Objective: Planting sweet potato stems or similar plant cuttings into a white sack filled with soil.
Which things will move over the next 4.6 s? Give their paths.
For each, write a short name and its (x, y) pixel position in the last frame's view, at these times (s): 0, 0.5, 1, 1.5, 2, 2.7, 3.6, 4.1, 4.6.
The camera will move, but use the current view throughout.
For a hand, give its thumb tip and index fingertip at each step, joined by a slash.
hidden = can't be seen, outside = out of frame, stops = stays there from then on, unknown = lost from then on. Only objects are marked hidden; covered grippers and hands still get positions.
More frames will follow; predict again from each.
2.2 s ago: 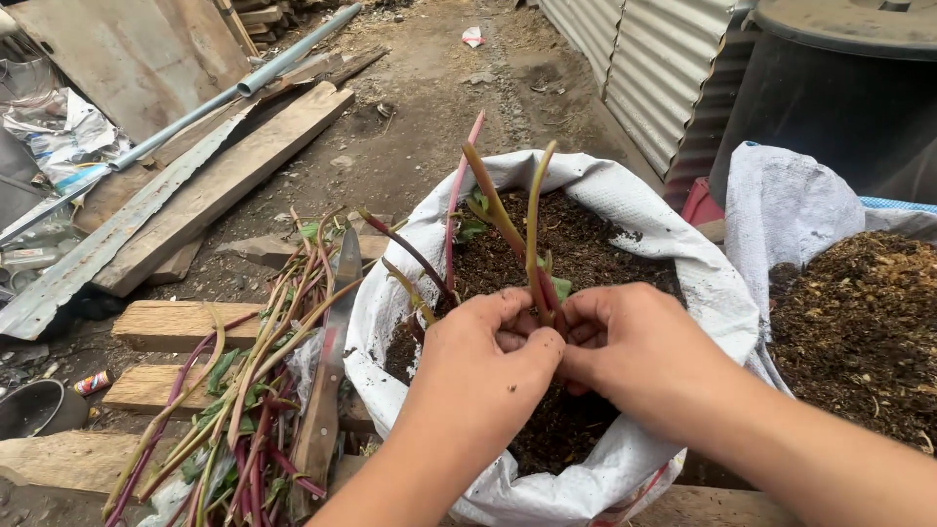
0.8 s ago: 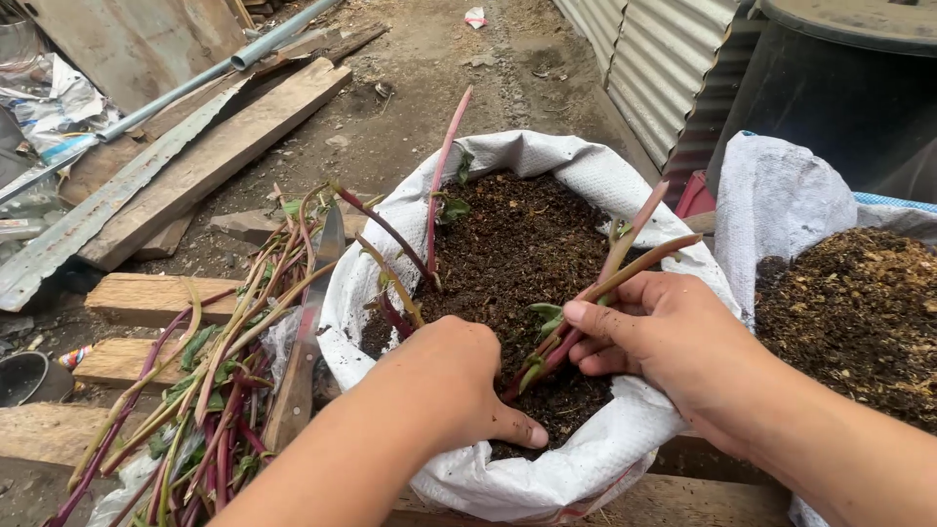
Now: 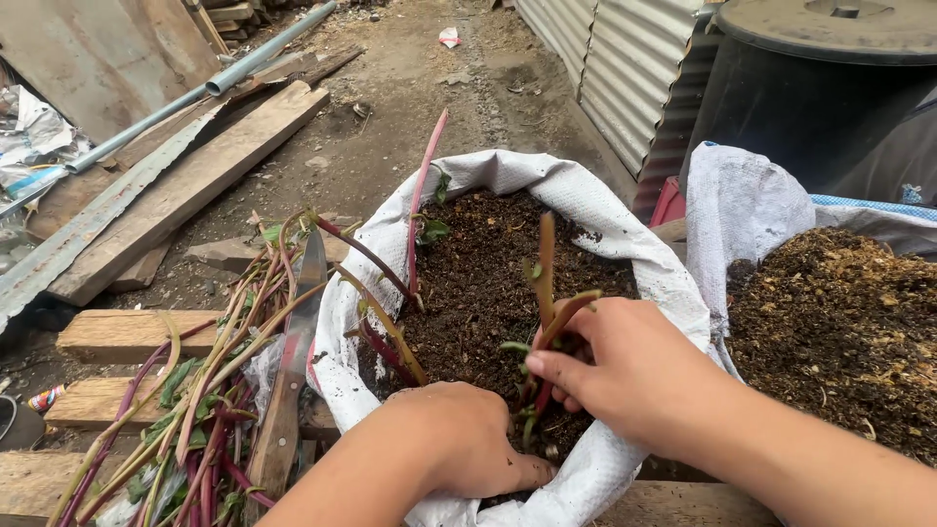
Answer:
short green and red stem cuttings bunch: (546, 334) (535, 356) (541, 362) (521, 369) stops
left hand: (546, 483)/(475, 465) (534, 464)/(481, 410) (522, 466)/(523, 411) (500, 444)/(502, 401) (504, 451)/(506, 416) (486, 419)/(508, 382) (501, 435)/(507, 421) (513, 454)/(488, 437) (442, 515)/(477, 469)
right hand: (527, 365)/(546, 365) (531, 406)/(532, 382) (570, 433)/(550, 354) (567, 452)/(528, 382) (567, 450)/(561, 403) (577, 421)/(550, 381) (560, 449)/(546, 410) (574, 446)/(550, 406) (609, 391)/(566, 343)

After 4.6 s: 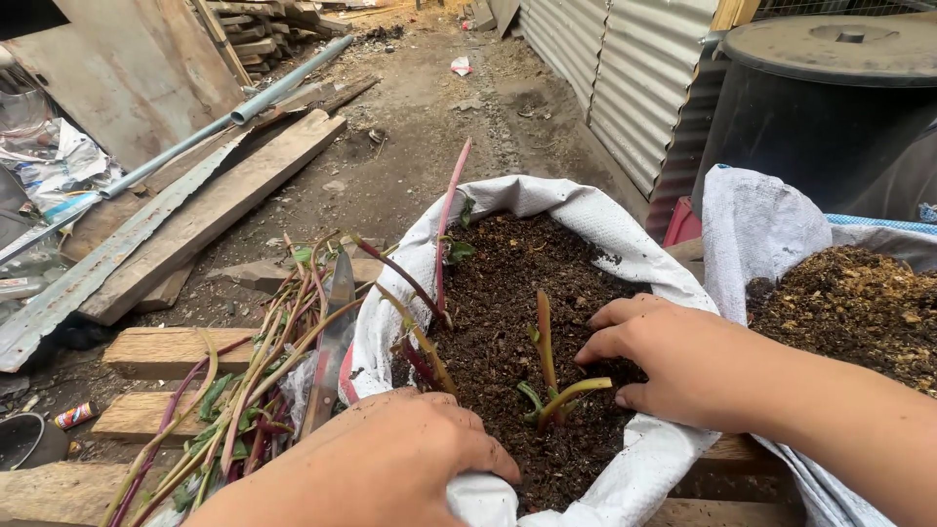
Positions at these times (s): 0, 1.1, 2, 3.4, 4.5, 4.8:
pink stem cuttings with wilted leaf: hidden hidden hidden (183, 307) (403, 222) (392, 216)
left hand: outside/(502, 485) (457, 482)/(482, 443) (292, 360)/(292, 333) (165, 336)/(200, 328) (235, 429)/(234, 423) (227, 413)/(233, 414)
right hand: (628, 409)/(584, 360) (617, 389)/(581, 357) (453, 241)/(449, 204) (340, 341)/(328, 310) (363, 303)/(369, 328) (352, 296)/(362, 324)

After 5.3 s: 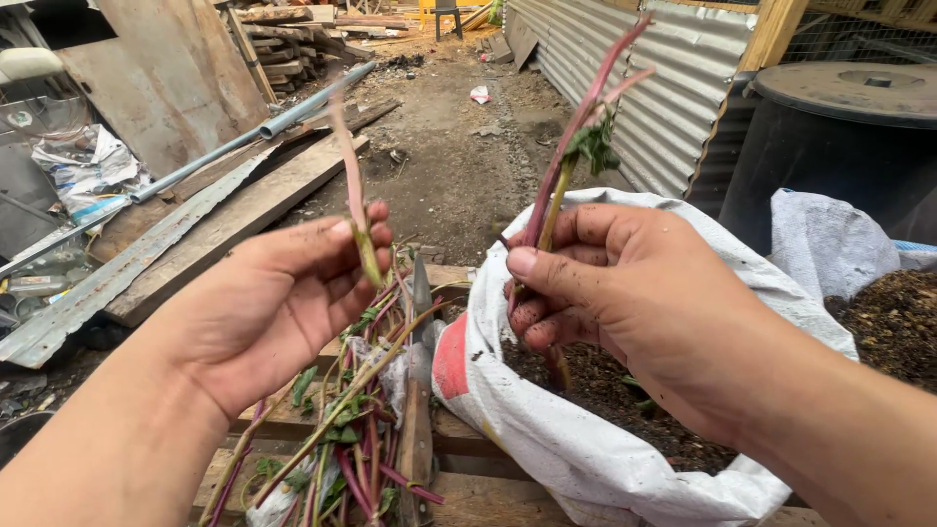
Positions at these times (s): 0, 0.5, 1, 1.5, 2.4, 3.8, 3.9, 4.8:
pink stem cuttings with wilted leaf: (568, 158) (678, 106) (759, 86) (787, 87) (741, 119) (700, 160) (689, 166) (815, 168)
long brownish stem cutting: (353, 183) (534, 157) (595, 113) (620, 110) (711, 134) (667, 146) (659, 153) (773, 140)
left hand: (344, 225)/(377, 219) (523, 210)/(551, 208) (585, 208)/(592, 197) (626, 216)/(640, 209) (746, 234)/(727, 213) (730, 266)/(735, 273) (740, 287)/(732, 284) (710, 281)/(693, 245)
right hand: (524, 254)/(509, 262) (637, 193)/(609, 202) (728, 143)/(692, 163) (753, 170)/(714, 188) (734, 237)/(691, 238) (710, 314)/(689, 309) (704, 316)/(683, 317) (700, 260)/(683, 271)

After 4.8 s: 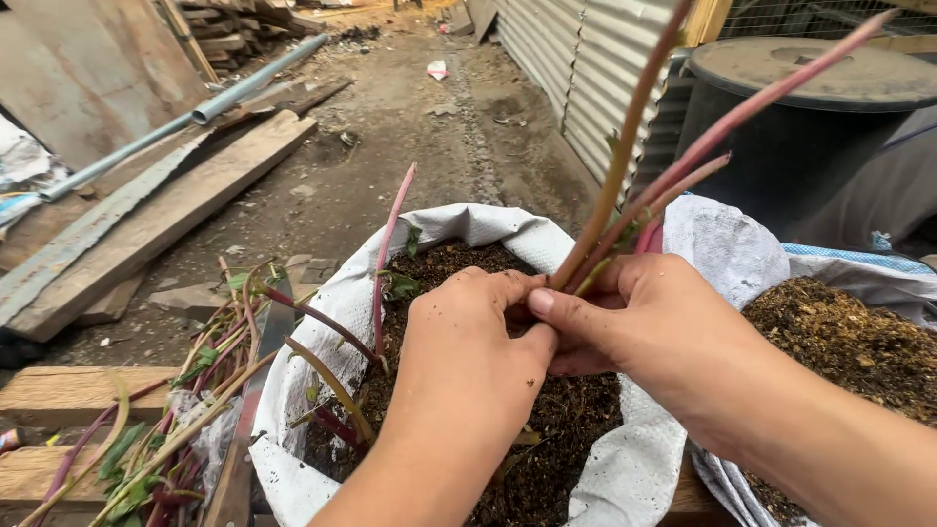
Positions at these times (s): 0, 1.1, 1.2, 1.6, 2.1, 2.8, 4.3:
pink stem cuttings with wilted leaf: (666, 187) (728, 191) (718, 195) (699, 188) (699, 180) (625, 200) (539, 222)
long brownish stem cutting: (622, 154) (714, 150) (704, 156) (678, 154) (671, 153) (588, 196) (526, 218)
left hand: (544, 324)/(537, 278) (527, 283)/(560, 306) (549, 323)/(571, 328) (490, 292)/(418, 271) (478, 282)/(416, 268) (499, 274)/(457, 276) (476, 336)/(454, 316)
right hand: (544, 295)/(540, 302) (598, 283)/(596, 295) (593, 279)/(595, 296) (577, 280)/(573, 294) (577, 281)/(570, 299) (521, 311)/(529, 327) (479, 283)/(482, 280)

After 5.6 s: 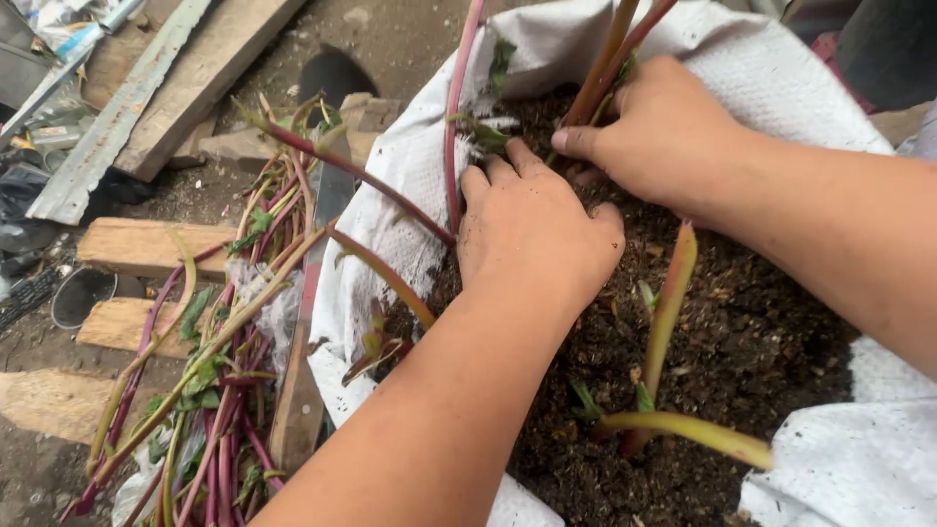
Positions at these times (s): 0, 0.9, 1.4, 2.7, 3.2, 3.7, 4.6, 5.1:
pink stem cuttings with wilted leaf: (627, 51) (646, 39) (616, 81) (598, 90) (605, 82) (608, 79) (583, 70) (609, 43)
long brownish stem cutting: (608, 51) (613, 43) (590, 76) (557, 90) (562, 85) (556, 112) (538, 125) (538, 98)
left hand: (601, 213)/(503, 143) (614, 203)/(554, 217) (629, 229)/(562, 204) (541, 193)/(512, 149) (575, 168)/(553, 135) (561, 169)/(548, 150) (560, 168)/(539, 153) (549, 206)/(518, 163)
right hand: (564, 146)/(596, 141) (564, 142)/(580, 134) (558, 185)/(573, 167) (554, 187)/(551, 175) (572, 191)/(579, 199) (574, 185)/(554, 103) (579, 182)/(533, 119) (580, 182)/(555, 165)

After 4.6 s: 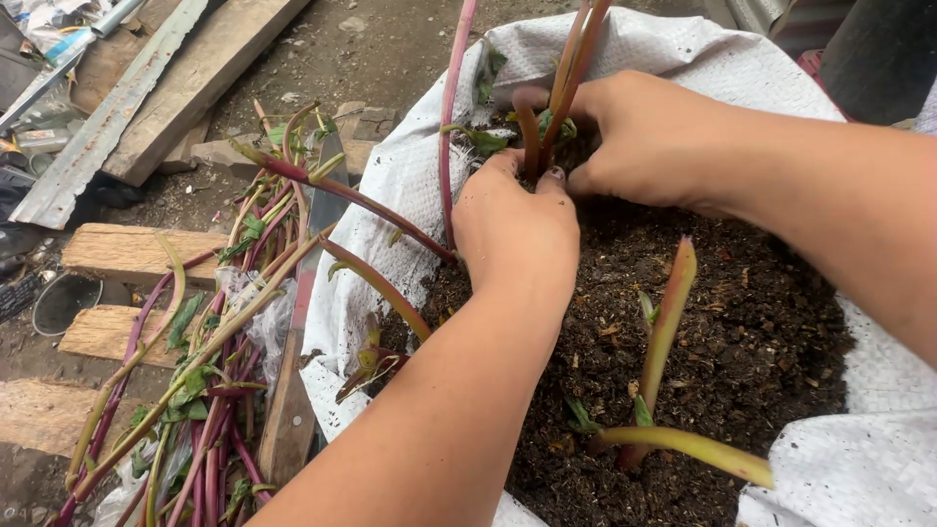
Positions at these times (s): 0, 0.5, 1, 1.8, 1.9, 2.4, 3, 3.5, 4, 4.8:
pink stem cuttings with wilted leaf: (574, 73) (604, 46) stops
long brownish stem cutting: (529, 129) (530, 104) stops
left hand: (551, 174)/(531, 157) (541, 212)/(509, 167) (547, 210)/(522, 198) (555, 228)/(527, 202) (556, 231)/(525, 212) (570, 321)/(553, 296) (541, 438)/(507, 432) (552, 519)/(479, 487) outside/(486, 481) (598, 500)/(598, 350)
right hand: (570, 188)/(525, 123) (571, 187)/(547, 170) (557, 204)/(560, 174) (572, 210)/(551, 193) (576, 202)/(564, 169) (669, 237)/(634, 211) (703, 368)/(672, 287) (717, 390)/(694, 302) (714, 399)/(692, 297) (671, 511)/(677, 393)

